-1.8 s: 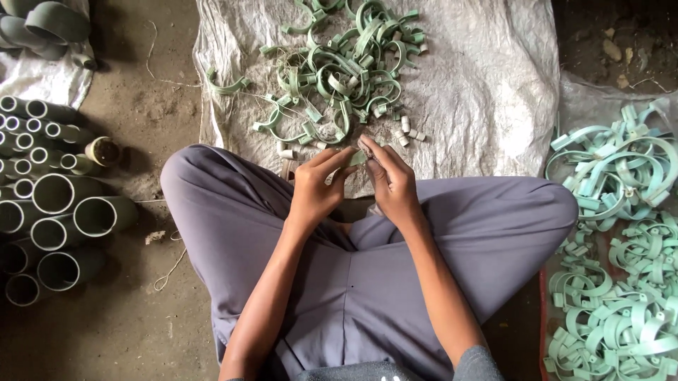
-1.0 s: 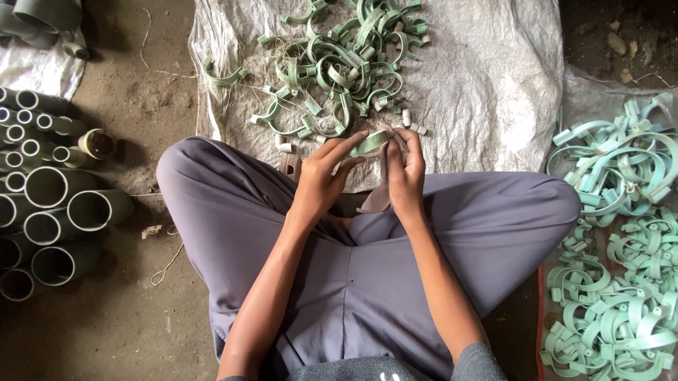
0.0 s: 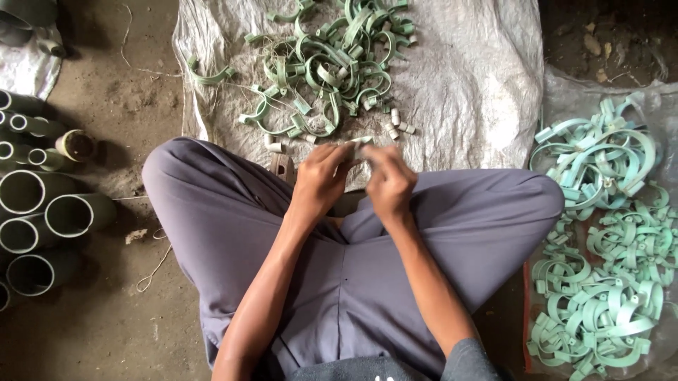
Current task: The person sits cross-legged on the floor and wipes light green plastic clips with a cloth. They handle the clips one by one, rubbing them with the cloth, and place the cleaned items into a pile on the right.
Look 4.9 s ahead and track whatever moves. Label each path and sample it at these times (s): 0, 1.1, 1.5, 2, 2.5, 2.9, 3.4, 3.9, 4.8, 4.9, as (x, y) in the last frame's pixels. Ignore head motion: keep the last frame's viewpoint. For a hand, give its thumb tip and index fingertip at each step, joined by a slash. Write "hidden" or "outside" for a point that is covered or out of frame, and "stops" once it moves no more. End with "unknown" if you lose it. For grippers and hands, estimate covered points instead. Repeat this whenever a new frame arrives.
light green curved plastic clip: (354, 144) (350, 146) (363, 143) (341, 134) (349, 142) (352, 140) (355, 146) (361, 146) (363, 155) (376, 151)
small pinkish-brown cloth: (362, 155) (375, 192) (369, 169) (366, 158) (376, 157) (385, 157) hidden hidden (380, 185) (382, 181)
left hand: (359, 157)/(357, 148) (351, 167)/(355, 156) (354, 153)/(348, 129) (342, 149)/(335, 131) (350, 160)/(346, 148) (347, 150)/(351, 137) (342, 155)/(354, 146) (344, 155)/(356, 149) (360, 152)/(354, 116) (376, 166)/(379, 137)
right hand: (379, 154)/(362, 152) (366, 150)/(355, 130) (348, 161)/(348, 166) (358, 153)/(352, 144) (364, 150)/(357, 147) (392, 137)/(383, 126) (385, 141)/(371, 142) (389, 139)/(373, 141) (399, 139)/(389, 136) (399, 138)/(389, 137)

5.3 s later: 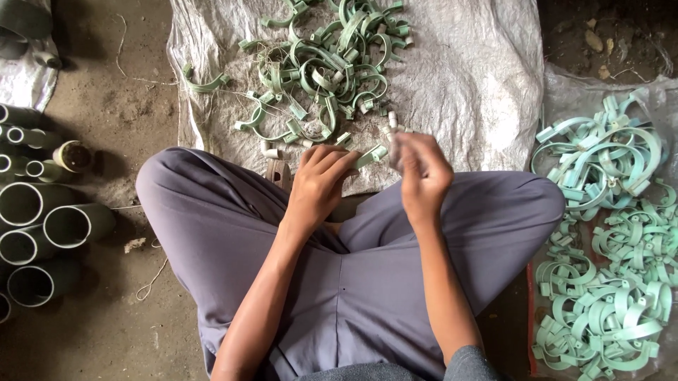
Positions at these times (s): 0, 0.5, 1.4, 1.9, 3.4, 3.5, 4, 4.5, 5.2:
light green curved plastic clip: (366, 159) (356, 155) (349, 155) (343, 152) (331, 164) (333, 164) (353, 144) (353, 130) (368, 159)
small pinkish-brown cloth: (396, 155) (390, 165) (361, 170) (378, 177) (357, 193) (356, 195) (370, 178) (386, 168) (371, 177)
left hand: (358, 168)/(358, 156) (352, 166)/(348, 151) (351, 164)/(344, 151) (345, 157)/(353, 155) (312, 145)/(329, 140) (315, 146)/(331, 139) (320, 146)/(340, 135) (334, 152)/(335, 135) (348, 173)/(352, 141)
right hand: (403, 145)/(395, 138) (391, 153)/(392, 141) (358, 158)/(354, 150) (393, 151)/(390, 141) (363, 159)/(369, 154) (366, 157)/(373, 152) (385, 152)/(392, 149) (410, 144)/(402, 136) (397, 148)/(393, 145)

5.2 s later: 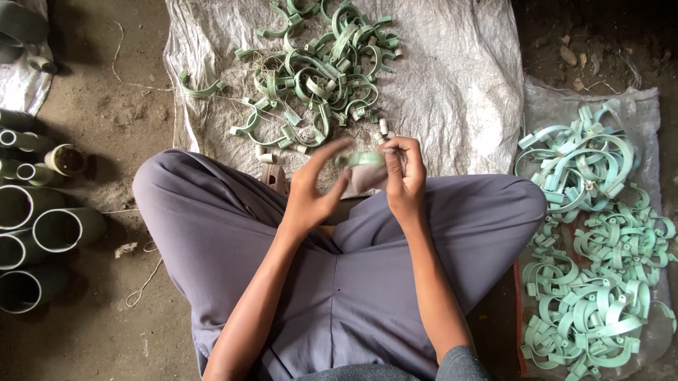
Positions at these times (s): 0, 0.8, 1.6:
small pinkish-brown cloth: (368, 177) (370, 177) (390, 168)
left hand: (347, 171)/(351, 141) (293, 160)/(282, 180) (354, 169)/(354, 156)

